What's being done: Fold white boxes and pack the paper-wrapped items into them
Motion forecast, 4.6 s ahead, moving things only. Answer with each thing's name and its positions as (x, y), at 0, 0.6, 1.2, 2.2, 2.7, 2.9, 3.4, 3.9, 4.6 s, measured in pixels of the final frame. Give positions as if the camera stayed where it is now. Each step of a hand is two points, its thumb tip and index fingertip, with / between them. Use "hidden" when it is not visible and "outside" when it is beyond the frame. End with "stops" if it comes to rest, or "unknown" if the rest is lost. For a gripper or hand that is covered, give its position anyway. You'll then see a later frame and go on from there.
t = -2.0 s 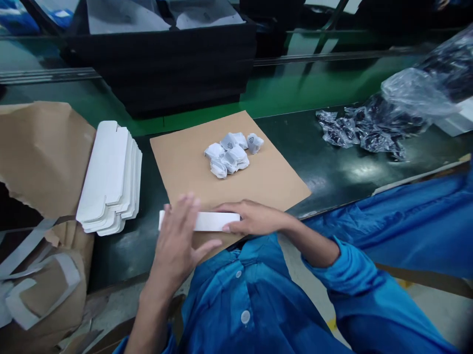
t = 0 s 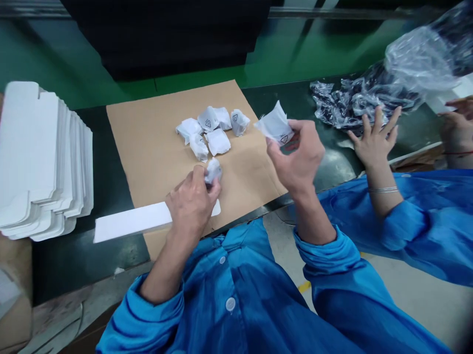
white cardboard box: (152, 218) (146, 226) (127, 235) (158, 221) (304, 160) (304, 160) (304, 160) (304, 160) hidden
white cardboard box: (28, 154) (28, 154) (28, 154) (28, 154) (30, 152) (32, 151) (176, 224) (207, 221) (169, 223)
paper-wrapped item: (275, 125) (221, 204) (194, 209) hidden hidden hidden hidden hidden hidden
left hand: (213, 180)/(202, 175) (183, 224)/(202, 220) (186, 226)/(193, 228) (173, 232)/(160, 212) (53, 190)/(31, 176) (39, 196)/(40, 186) (124, 268)/(35, 236) (161, 242)/(163, 224) (190, 216)/(129, 192)
right hand: (265, 147)/(273, 133) (226, 215)/(225, 198) (205, 214)/(193, 199) (198, 194)/(194, 174) (286, 111)/(289, 109) (211, 167)/(201, 149) (188, 224)/(185, 221) (211, 234)/(195, 204) (187, 246)/(183, 204)

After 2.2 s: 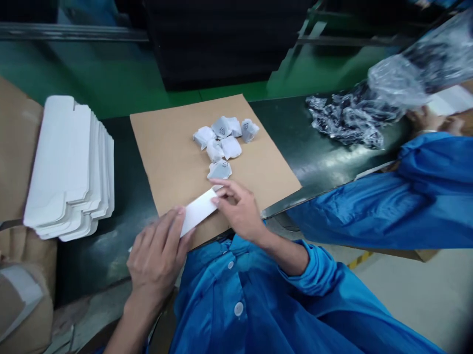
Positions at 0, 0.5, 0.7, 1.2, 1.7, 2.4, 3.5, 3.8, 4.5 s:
white cardboard box: (188, 216) (317, 159) (317, 159) (317, 159) (317, 159) hidden hidden hidden hidden
white cardboard box: (58, 160) (59, 157) (60, 156) (198, 224) (225, 222) (193, 222) (214, 245) (219, 252) (196, 221)
paper-wrapped item: (220, 171) (220, 171) (220, 171) (220, 171) (220, 171) (220, 171) (220, 171) (220, 171) (247, 184)
left hand: (192, 232)/(186, 210) (86, 191)/(64, 178) (72, 197)/(72, 187) (169, 254)/(97, 224) (187, 238)/(186, 222) (214, 213)/(161, 191) (222, 233)/(199, 199) (221, 238)/(207, 211) (205, 236)/(232, 224)
right hand: (217, 194)/(212, 176) (291, 121)/(293, 120) (230, 169)/(221, 153) (214, 220)/(208, 218) (230, 232)/(216, 202) (213, 240)/(209, 201) (213, 221)/(210, 221) (217, 231)/(209, 229) (253, 189)/(240, 176)

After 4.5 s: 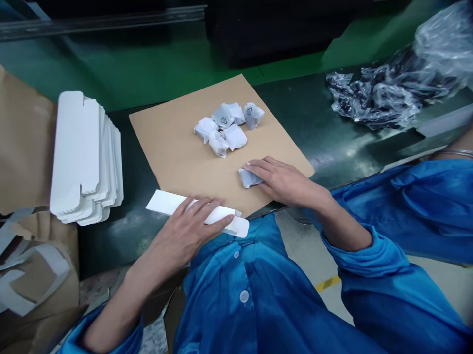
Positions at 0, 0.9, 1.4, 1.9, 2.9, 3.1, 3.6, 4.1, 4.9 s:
white cardboard box: (196, 213) (193, 214) (201, 212) (313, 142) (318, 156) (318, 156) hidden hidden hidden
white cardboard box: (75, 152) (75, 152) (75, 152) (74, 149) (224, 222) (227, 216) (192, 204) (202, 233) (208, 235)
paper-wrapped item: (251, 176) (236, 201) hidden hidden hidden hidden hidden hidden hidden
left hand: (207, 228)/(234, 218) (220, 218)/(237, 214) (240, 216)/(244, 207) (82, 176)/(84, 172) (186, 229)/(191, 213) (189, 223)/(192, 213) (205, 229)/(145, 191) (220, 222)/(195, 197) (228, 218)/(182, 183)
right hand: (257, 182)/(244, 168) (242, 204)/(229, 189) (229, 199)/(228, 175) (319, 85)/(319, 85) (226, 238)/(209, 205) (230, 230)/(214, 202) (216, 219)/(211, 185) (208, 219)/(199, 210) (207, 208)/(200, 206)

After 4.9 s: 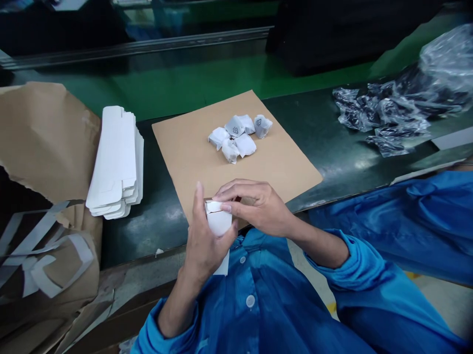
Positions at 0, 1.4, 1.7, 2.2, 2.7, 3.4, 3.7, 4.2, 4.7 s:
white cardboard box: (220, 232) (205, 207) (200, 212) (199, 212) (192, 216) (202, 210) (325, 146) (345, 141) (345, 141)
white cardboard box: (111, 157) (111, 157) (111, 157) (111, 157) (111, 157) (111, 157) (115, 150) (186, 172) (225, 213)
paper-wrapped item: (230, 150) (241, 173) (266, 174) (242, 198) (235, 202) hidden hidden hidden hidden
left hand: (238, 219)/(199, 183) (220, 226)/(237, 213) (221, 209)/(239, 198) (221, 216)/(234, 220) (216, 218)/(231, 208) (225, 212)/(229, 192) (132, 180)/(115, 164) (197, 225)/(184, 202) (195, 215)/(197, 200)
right hand: (221, 206)/(214, 204) (244, 183)/(248, 171) (270, 182)/(266, 169) (249, 203)/(235, 196) (237, 211)/(233, 185) (241, 189)/(240, 165) (330, 105)/(330, 104) (189, 183)/(187, 172) (233, 224)/(222, 193)

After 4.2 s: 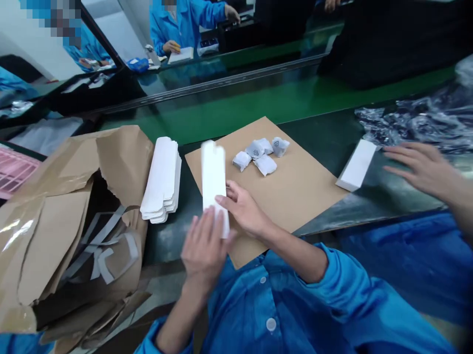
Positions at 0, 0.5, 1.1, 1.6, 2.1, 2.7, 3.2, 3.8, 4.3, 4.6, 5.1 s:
white cardboard box: (214, 189) (246, 227) (261, 224) (229, 211) (236, 246) (240, 239) (248, 250) (226, 222) (221, 222) (222, 223) (218, 223)
paper-wrapped item: (242, 160) (242, 160) (242, 160) (242, 160) (242, 160) (242, 160) (242, 160) (264, 199) (269, 187) (269, 228) (256, 215)
left hand: (221, 235)/(213, 213) (220, 226)/(222, 214) (230, 226)/(231, 220) (241, 223)/(207, 197) (246, 234)/(237, 212) (248, 229)/(221, 196) (245, 222)/(228, 201) (240, 242)/(251, 221) (237, 227)/(257, 222) (236, 231)/(257, 235) (242, 229)/(258, 228)
right hand: (218, 197)/(216, 188) (254, 238)/(244, 208) (264, 232)/(251, 211) (249, 226)/(246, 201) (255, 184)/(247, 190) (240, 215)/(233, 213) (243, 212)/(232, 203) (262, 198)/(250, 194) (272, 197)/(271, 181) (277, 227)/(266, 213) (261, 224)/(256, 203)

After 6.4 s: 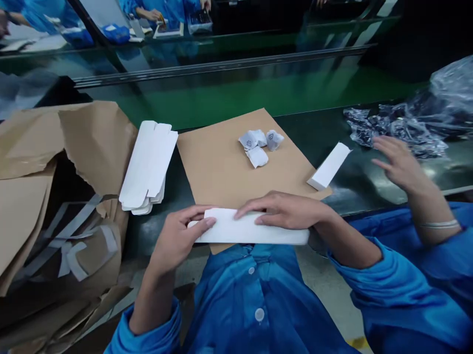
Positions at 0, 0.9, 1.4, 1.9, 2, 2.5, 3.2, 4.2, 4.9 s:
white cardboard box: (248, 227) (247, 217) (225, 219) (228, 234) (229, 236) (229, 237) (232, 240) (211, 220) (204, 224)
paper-wrapped item: (257, 156) (257, 156) (257, 156) (257, 156) (257, 156) (257, 156) (257, 156) (273, 170) (250, 207)
left hand: (215, 220)/(207, 204) (205, 213)/(207, 204) (237, 214)/(213, 188) (238, 227)/(230, 209) (238, 226)/(230, 208) (243, 227)/(215, 201) (243, 223)/(217, 192) (239, 220)/(254, 211) (230, 226)/(243, 221)
right hand: (253, 219)/(233, 213) (257, 213)/(246, 199) (235, 222)/(228, 192) (249, 175)/(245, 188) (238, 189)/(238, 195) (233, 208)/(224, 204) (232, 213)/(223, 210) (277, 179)/(271, 167) (256, 217)/(244, 211)

